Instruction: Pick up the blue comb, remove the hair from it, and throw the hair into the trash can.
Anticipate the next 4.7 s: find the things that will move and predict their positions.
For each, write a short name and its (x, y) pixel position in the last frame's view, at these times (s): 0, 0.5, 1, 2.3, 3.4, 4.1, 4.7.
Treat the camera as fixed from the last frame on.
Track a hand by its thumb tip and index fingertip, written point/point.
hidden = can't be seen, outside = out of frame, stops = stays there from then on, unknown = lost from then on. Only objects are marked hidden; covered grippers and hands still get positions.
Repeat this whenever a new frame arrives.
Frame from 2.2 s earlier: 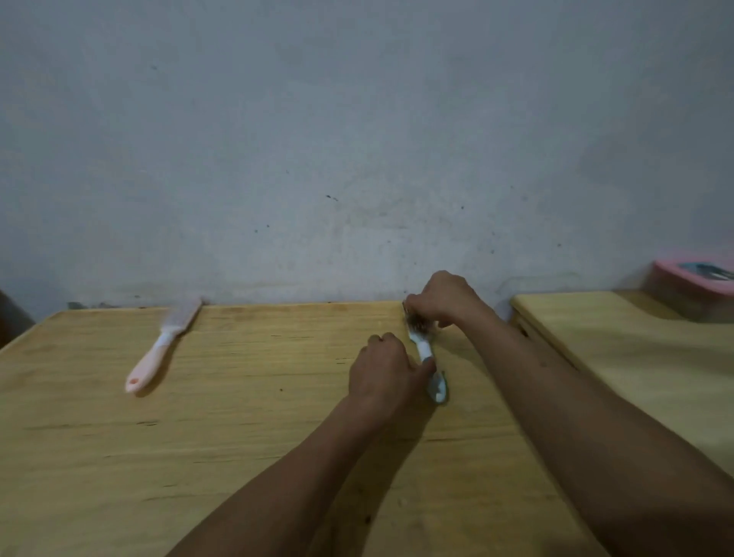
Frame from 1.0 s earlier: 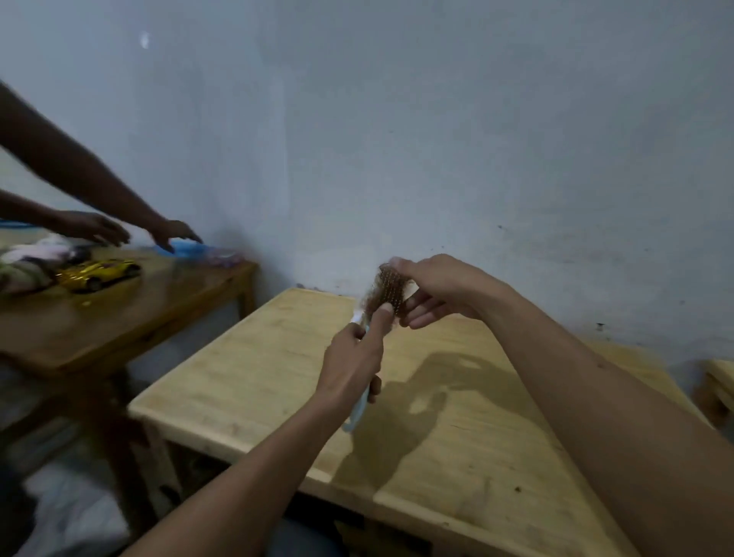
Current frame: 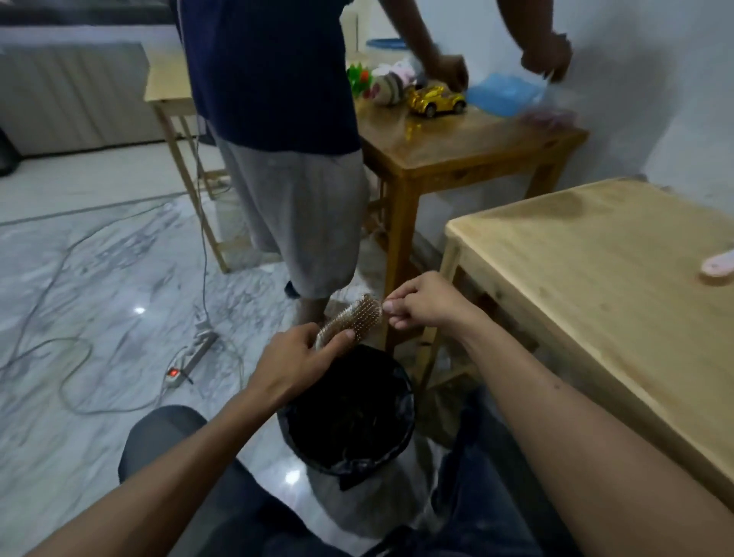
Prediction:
light blue comb: (327, 338) (288, 387) (298, 387) (289, 370) (294, 369) (296, 367) (290, 360)
clump of brown hair: (358, 318) (330, 372) (329, 374) (315, 364) (321, 363) stops
left hand: (351, 328)/(322, 357) (307, 381)/(273, 410) (320, 378)/(291, 404) (297, 360)/(271, 393) (307, 361)/(277, 391) (309, 365)/(282, 386) (300, 358)/(277, 380)
right hand: (388, 308)/(389, 309) (399, 351)/(399, 351) (349, 367)/(352, 368) (383, 350)/(378, 359) (353, 340)/(353, 352) (329, 345)/(332, 349) (358, 351)/(353, 353)

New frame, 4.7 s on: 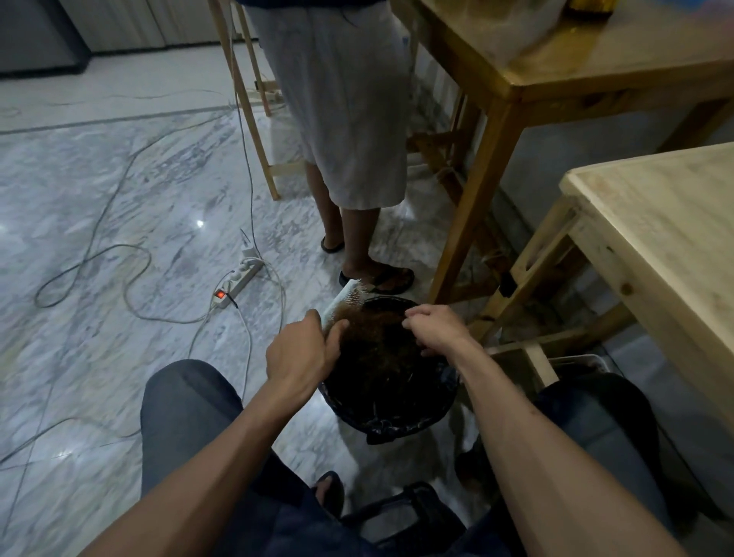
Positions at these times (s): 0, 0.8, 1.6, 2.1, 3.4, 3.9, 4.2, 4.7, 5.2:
light blue comb: (331, 317) (339, 324) (341, 314) (342, 322) (353, 326) (350, 319) (361, 319) (341, 305) (361, 306)
clump of brown hair: (367, 326) (379, 334) (369, 330) (380, 324) (391, 338) (388, 346) (382, 352) (393, 360) (398, 372)
left hand: (343, 316)/(315, 336) (351, 328)/(319, 343) (355, 313)/(325, 330) (349, 333)/(333, 333) (343, 348)/(359, 345) (343, 338)/(356, 327) (348, 344)/(354, 328) (333, 327)/(333, 325) (353, 330)/(358, 307)
right hand: (409, 317)/(402, 316) (416, 308)/(415, 297) (379, 313)/(378, 308) (418, 322)/(412, 316) (397, 332)/(396, 330) (380, 309)/(372, 306) (371, 315)/(374, 320) (408, 330)/(403, 340) (384, 287)/(377, 295)

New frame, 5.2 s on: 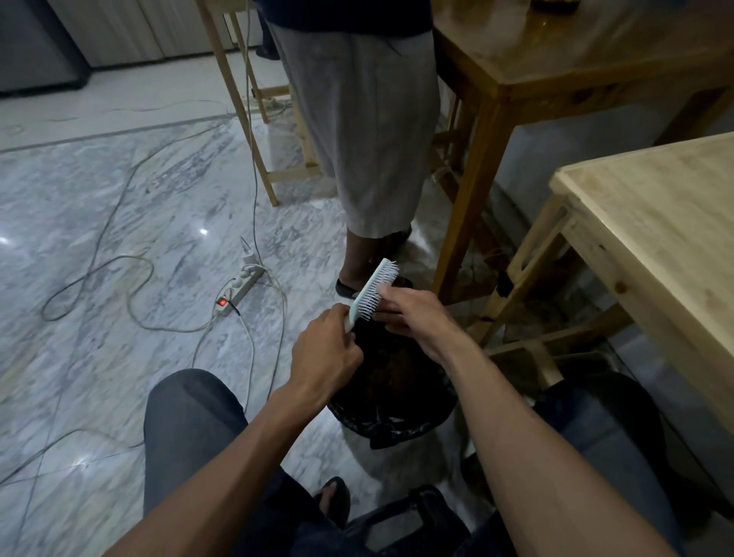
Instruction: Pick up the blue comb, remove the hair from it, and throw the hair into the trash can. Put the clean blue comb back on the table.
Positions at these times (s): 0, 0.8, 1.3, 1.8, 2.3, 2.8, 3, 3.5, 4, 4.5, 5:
light blue comb: (356, 311) (338, 310) (342, 324) (352, 330) (356, 342) (363, 332) (376, 304) (530, 219) outside outside outside
left hand: (349, 336)/(353, 312) (333, 327)/(333, 309) (336, 335)/(337, 327) (343, 338)/(341, 338) (357, 348)/(345, 350) (368, 346)/(358, 338) (371, 329)/(371, 314) (535, 248)/(533, 228) outside outside outside
right hand: (379, 291)/(372, 299) (389, 301)/(394, 294) (399, 302)/(396, 308) (392, 304)/(391, 311) (389, 294)/(393, 301) (386, 277)/(394, 278) (404, 248)/(417, 243) (600, 149)/(624, 137) outside outside outside

